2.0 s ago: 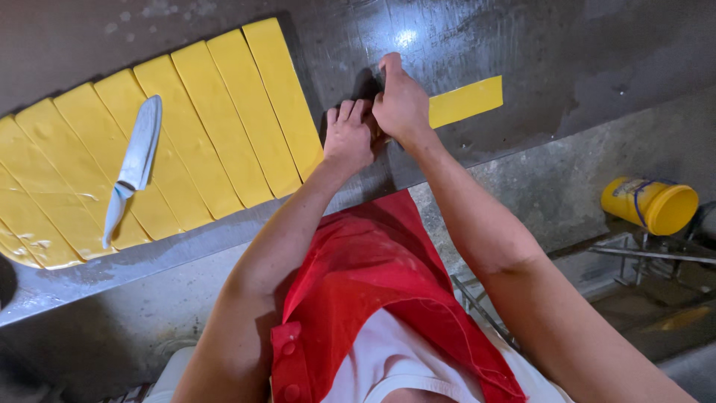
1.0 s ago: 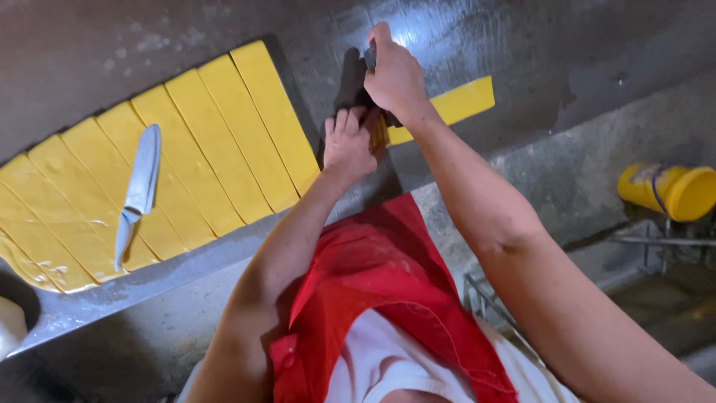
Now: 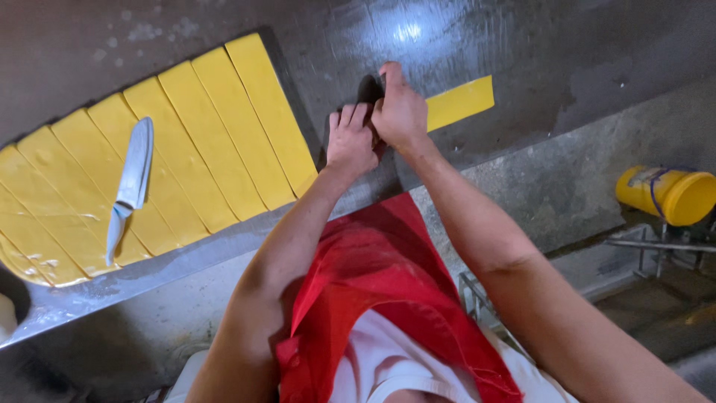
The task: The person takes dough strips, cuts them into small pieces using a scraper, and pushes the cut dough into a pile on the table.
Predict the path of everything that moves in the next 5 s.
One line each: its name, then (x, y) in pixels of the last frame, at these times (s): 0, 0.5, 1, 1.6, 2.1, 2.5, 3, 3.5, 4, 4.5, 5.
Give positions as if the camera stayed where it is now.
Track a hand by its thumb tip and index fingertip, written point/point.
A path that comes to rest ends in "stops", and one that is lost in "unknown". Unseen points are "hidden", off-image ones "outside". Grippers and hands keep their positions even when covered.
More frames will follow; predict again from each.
metal dough scraper with brown handle: (383, 87) (374, 88) (374, 44) (391, 55) (391, 55) (324, 84) (349, 95) (342, 97) (349, 83) (348, 86) (354, 87)
yellow dough strip: (443, 107) (443, 107) (443, 107) (443, 107) (392, 132) (381, 134) (398, 124) (417, 112) stops
left hand: (380, 146)/(375, 120) (383, 145)/(375, 119) (371, 145)/(361, 108) (382, 122)/(382, 105) (350, 143)/(335, 127) (351, 149)/(333, 126) (344, 143)/(340, 126) (349, 138)/(342, 129) (353, 137)/(352, 108) (356, 135)/(350, 115) (362, 140)/(356, 118)
right hand: (381, 101)/(382, 70) (381, 101)/(380, 74) (385, 68)/(386, 14) (396, 121)/(392, 110) (411, 61)/(410, 44) (322, 61)/(332, 36) (351, 82)/(357, 58) (352, 107)/(349, 74) (355, 84)/(353, 50) (355, 98)/(353, 62) (361, 95)/(359, 64)

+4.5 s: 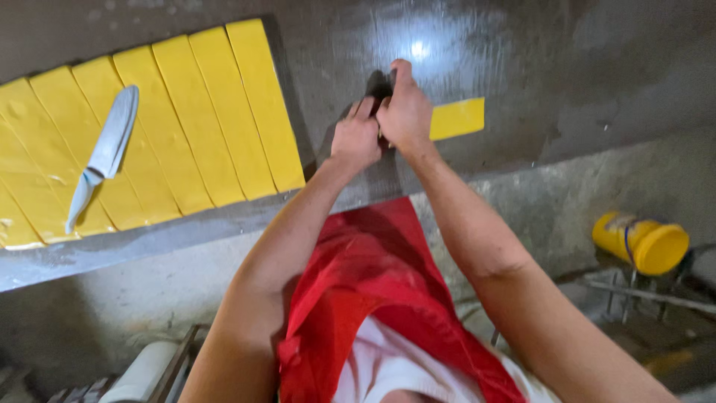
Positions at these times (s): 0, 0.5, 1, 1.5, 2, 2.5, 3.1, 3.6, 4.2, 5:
metal dough scraper with brown handle: (392, 85) (396, 88) (404, 71) (407, 85) (409, 86) (412, 85) (419, 69) (416, 72) (419, 85) (423, 64)
left hand: (387, 137)/(384, 116) (391, 143)/(387, 121) (393, 145)/(392, 107) (395, 142)/(394, 114) (401, 142)/(399, 114) (400, 138)/(400, 115) (402, 143)/(406, 110) (407, 149)/(401, 128) (403, 146)/(398, 132) (411, 148)/(409, 126)
right hand: (392, 99)/(398, 64) (399, 98)/(402, 67) (404, 71)/(411, 41) (405, 95)/(411, 62) (411, 98)/(417, 68) (413, 92)/(419, 62) (420, 72)/(428, 41) (414, 72)/(427, 45) (416, 97)/(426, 66) (420, 68)/(432, 40)

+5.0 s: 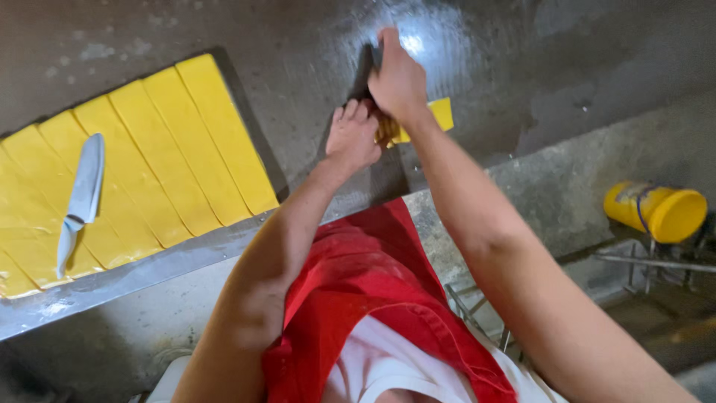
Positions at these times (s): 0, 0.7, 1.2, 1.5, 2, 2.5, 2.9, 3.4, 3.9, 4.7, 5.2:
metal dough scraper with brown handle: (377, 65) (504, 173) (535, 139) (536, 127) (534, 117) (527, 119) (506, 121) (300, 85) (306, 79) (319, 70) (315, 57)
yellow dough strip: (428, 119) (428, 119) (428, 119) (428, 119) (428, 119) (437, 136) (380, 147) (341, 111) stops
bunch of sliced yellow dough: (387, 132) (399, 145) outside outside outside outside outside hidden hidden hidden hidden
small yellow dough sliver: hidden hidden (397, 145) (399, 153) (414, 1) (414, 1) (414, 1) hidden hidden hidden hidden
left hand: (381, 149)/(376, 127) (397, 134)/(392, 114) (391, 54)/(390, 31) (382, 162)/(373, 153) (366, 127)/(349, 121) (419, 134)/(403, 136) (339, 147)/(314, 134) (318, 141)/(309, 109) (319, 140)/(310, 109) (325, 136)/(318, 105) (328, 134)/(321, 100)
right hand: (378, 68)/(384, 38) (505, 157)/(522, 132) (536, 126)/(550, 96) (536, 116)/(543, 86) (532, 105)/(536, 74) (525, 108)/(534, 77) (505, 105)/(517, 73) (307, 91)/(300, 61) (311, 86)/(306, 56) (323, 79)/(320, 50) (319, 58)/(318, 30)

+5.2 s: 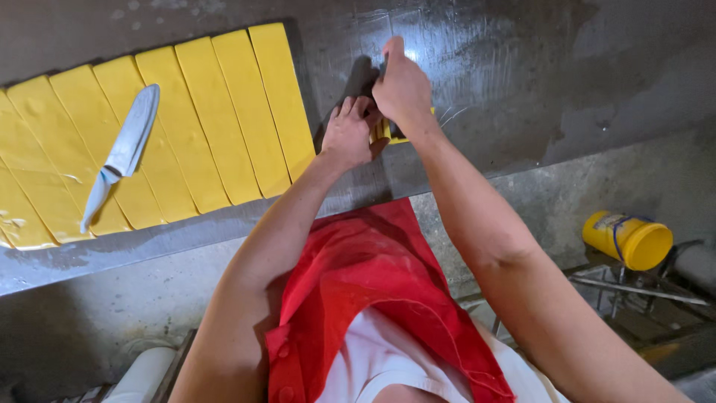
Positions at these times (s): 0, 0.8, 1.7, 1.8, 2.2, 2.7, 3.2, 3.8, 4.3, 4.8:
metal dough scraper with brown handle: (383, 76) (389, 89) (399, 89) (401, 89) (399, 83) (404, 67) (405, 97) (403, 89) (414, 73) (429, 66)
left hand: (382, 149)/(380, 117) (384, 148)/(383, 116) (392, 145)/(388, 120) (393, 146)/(388, 121) (392, 145)/(393, 116) (389, 152)/(390, 125) (399, 152)/(394, 127) (402, 147)/(398, 125) (393, 154)/(394, 116) (382, 137)/(384, 121)
right hand: (386, 78)/(391, 53) (393, 98)/(396, 71) (403, 95)/(408, 70) (403, 99)/(409, 73) (401, 82)/(408, 56) (405, 63)/(412, 39) (409, 107)/(414, 82) (405, 99)/(413, 73) (417, 66)/(429, 17) (402, 135)/(399, 121)

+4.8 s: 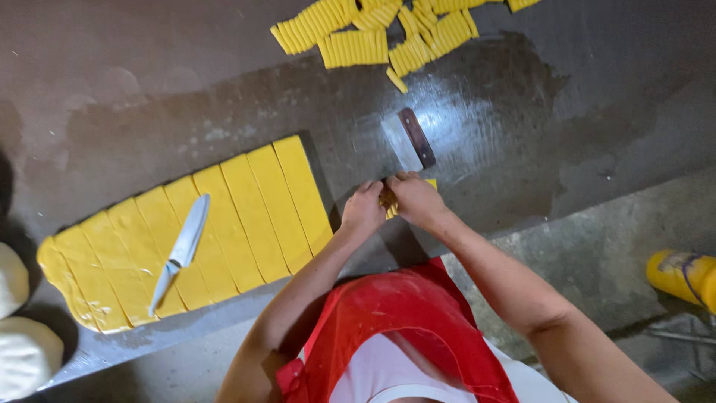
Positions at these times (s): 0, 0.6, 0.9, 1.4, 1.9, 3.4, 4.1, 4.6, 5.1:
metal dough scraper with brown handle: (408, 141) (402, 129) (397, 137) (351, 151) (359, 147) (350, 131) (357, 133) (363, 147) (363, 128)
yellow dough strip: (431, 185) (431, 185) (431, 185) (379, 209) (341, 226) (359, 182) stops
bunch of sliced yellow dough: (389, 204) outside stops
left hand: (380, 201)/(381, 188) (343, 185)/(330, 171) (366, 240)/(355, 228) (378, 199)/(360, 192) (340, 213)/(323, 202) (361, 207)/(354, 172) (365, 210)/(359, 181) (365, 200)/(358, 174) (368, 206)/(361, 168)
right hand: (395, 198)/(391, 186) (410, 124)/(407, 109) (406, 131)/(413, 109) (397, 138)/(399, 125) (358, 141)/(368, 112) (349, 128)/(351, 109) (357, 132)/(361, 114) (364, 155)/(365, 134) (365, 134)/(367, 113)

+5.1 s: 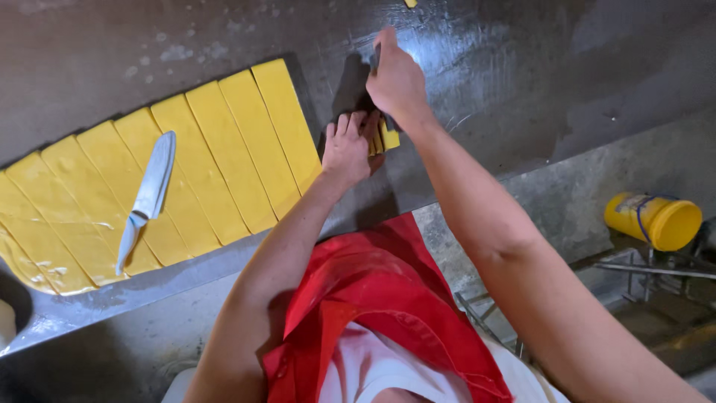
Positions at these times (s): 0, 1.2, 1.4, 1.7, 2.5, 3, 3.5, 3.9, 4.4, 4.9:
metal dough scraper with brown handle: (377, 67) (383, 97) (375, 97) (380, 75) (408, 75) (463, 152) (494, 135) (511, 144) stops
yellow dough strip: (385, 138) (385, 138) (385, 138) (385, 138) (385, 138) (397, 143) outside outside hidden hidden
small yellow dough sliver: hidden hidden hidden hidden (395, 130) (395, 130) (395, 130) (414, 94) (450, 205) hidden
left hand: (382, 162)/(374, 118) (383, 157)/(376, 127) (385, 163)/(377, 134) (383, 155)/(380, 122) (375, 150)/(361, 119) (389, 146)/(391, 126) (340, 101)/(338, 65) (362, 216)/(354, 192) (432, 222)/(430, 201) (467, 256)/(467, 238)
right hand: (380, 75)/(384, 48) (385, 106)/(388, 79) (380, 100)/(383, 74) (385, 79)/(387, 52) (405, 62)/(412, 33) (462, 136)/(480, 116) (442, 119)/(459, 90) (418, 104)/(426, 91) (466, 214)/(462, 198) unknown

